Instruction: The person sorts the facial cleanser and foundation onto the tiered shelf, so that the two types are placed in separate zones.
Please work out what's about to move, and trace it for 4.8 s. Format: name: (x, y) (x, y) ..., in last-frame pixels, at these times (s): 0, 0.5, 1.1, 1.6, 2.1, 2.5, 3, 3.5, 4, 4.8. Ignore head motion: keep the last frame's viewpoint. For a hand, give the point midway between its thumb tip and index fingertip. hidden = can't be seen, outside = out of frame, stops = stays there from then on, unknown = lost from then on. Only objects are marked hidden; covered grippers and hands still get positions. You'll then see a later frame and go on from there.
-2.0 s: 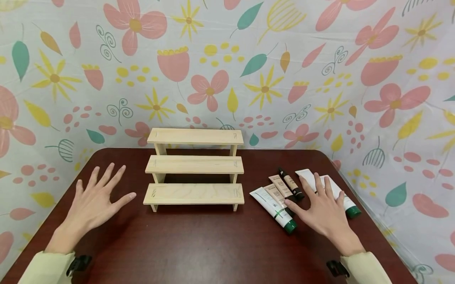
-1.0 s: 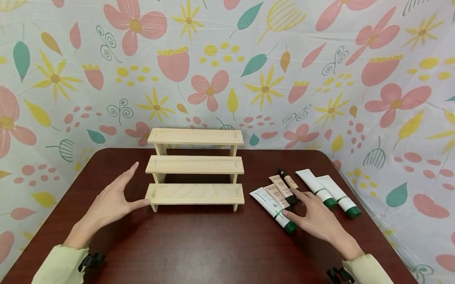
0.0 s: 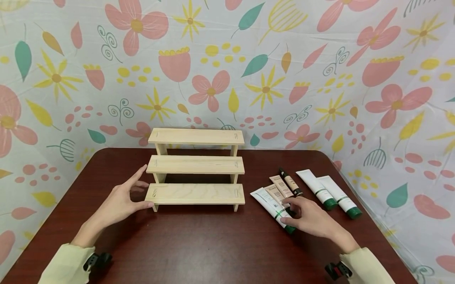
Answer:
white cleanser tube with green cap: (274, 209) (274, 209) (273, 210) (275, 212) (277, 213) (277, 214) (278, 215) (279, 204) (277, 196) (269, 185)
right hand: (287, 211) (284, 212) (287, 216) (289, 220) (289, 218) (289, 219) (289, 223) (290, 209) (285, 201) (274, 192)

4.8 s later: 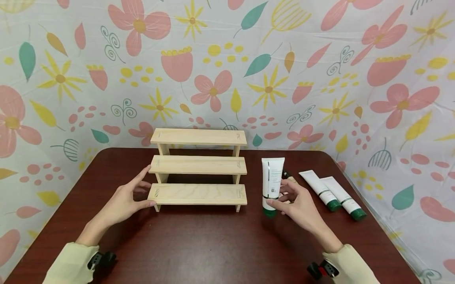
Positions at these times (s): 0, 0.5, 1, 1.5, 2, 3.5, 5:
white cleanser tube with green cap: (272, 186) (260, 178) (245, 163) (218, 142) (189, 119) (170, 111) (169, 111)
right hand: (277, 192) (266, 187) (250, 173) (224, 153) (195, 130) (177, 121) (177, 120)

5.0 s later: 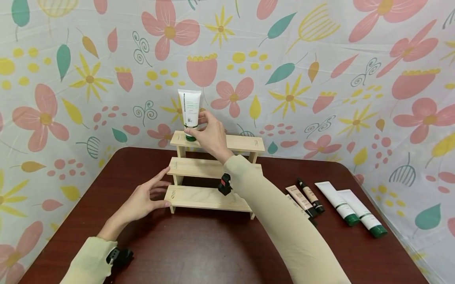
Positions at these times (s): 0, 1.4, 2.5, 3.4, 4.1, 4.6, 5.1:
beige BB cream tube with black cap: hidden (297, 211) (297, 211) (294, 217) (292, 219) stops
right hand: (197, 124) (289, 186) (309, 210) (302, 216) (300, 221) stops

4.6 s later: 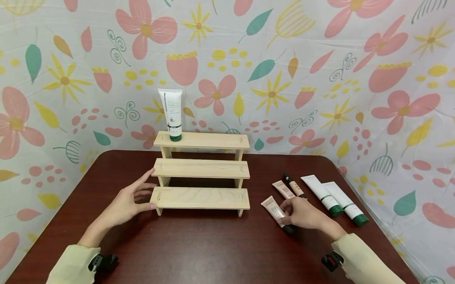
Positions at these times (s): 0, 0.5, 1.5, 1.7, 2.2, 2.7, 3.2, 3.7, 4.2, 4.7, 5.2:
beige BB cream tube with black cap: (277, 215) (276, 214) (277, 190) (273, 186) (253, 175) (221, 164) (190, 156) (172, 152) stops
right hand: (286, 218) (286, 217) (286, 194) (282, 190) (260, 180) (227, 168) (197, 159) (179, 154) stops

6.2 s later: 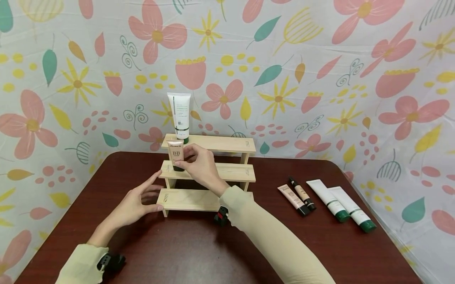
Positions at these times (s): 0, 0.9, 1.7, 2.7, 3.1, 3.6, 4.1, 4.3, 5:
beige BB cream tube with black cap: (294, 199) (294, 199) (294, 199) (294, 199) (292, 198) (288, 209) (288, 210) (288, 210) (289, 214)
right hand: (185, 158) (231, 168) (298, 195) (304, 197) (300, 199) (296, 208) (294, 209) (295, 210) (296, 216)

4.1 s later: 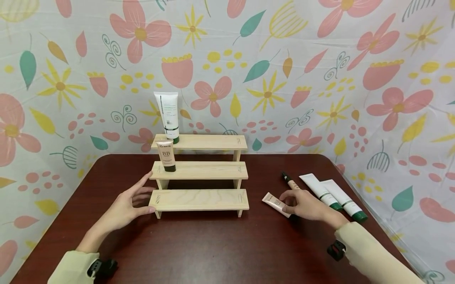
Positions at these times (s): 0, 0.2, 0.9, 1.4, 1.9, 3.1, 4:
beige BB cream tube with black cap: (279, 205) (279, 206) (280, 209) (280, 210) (278, 207) (241, 176) (195, 157)
right hand: (287, 205) (288, 205) (289, 211) (288, 212) (286, 209) (250, 181) (203, 160)

